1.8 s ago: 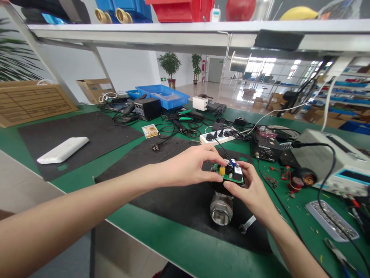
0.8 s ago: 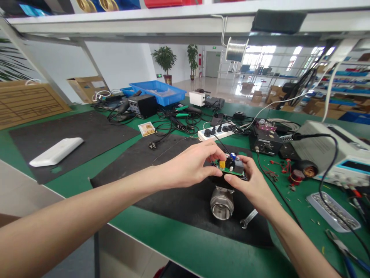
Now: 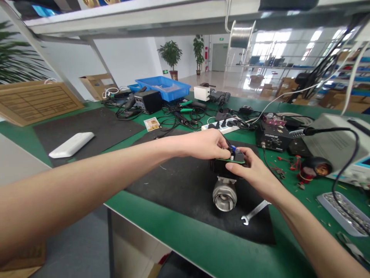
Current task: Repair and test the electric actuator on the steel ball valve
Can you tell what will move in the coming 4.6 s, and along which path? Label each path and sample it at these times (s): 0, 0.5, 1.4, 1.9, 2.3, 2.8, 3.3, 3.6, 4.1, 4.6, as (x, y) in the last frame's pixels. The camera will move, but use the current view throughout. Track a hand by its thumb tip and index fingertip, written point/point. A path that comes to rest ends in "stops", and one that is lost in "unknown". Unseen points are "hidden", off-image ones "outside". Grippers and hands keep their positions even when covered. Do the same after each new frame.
steel ball valve with black actuator: (226, 182) (228, 175) stops
left hand: (229, 157)/(228, 159) (232, 152)/(226, 155) (230, 153)/(222, 153) (231, 155)/(220, 152) (231, 155)/(223, 154) (231, 156)/(223, 155) (231, 155)/(222, 153) (231, 155)/(223, 154) (231, 155)/(226, 157) (232, 155)/(226, 157)
right hand: (226, 163)/(232, 151) (230, 157)/(232, 149) stops

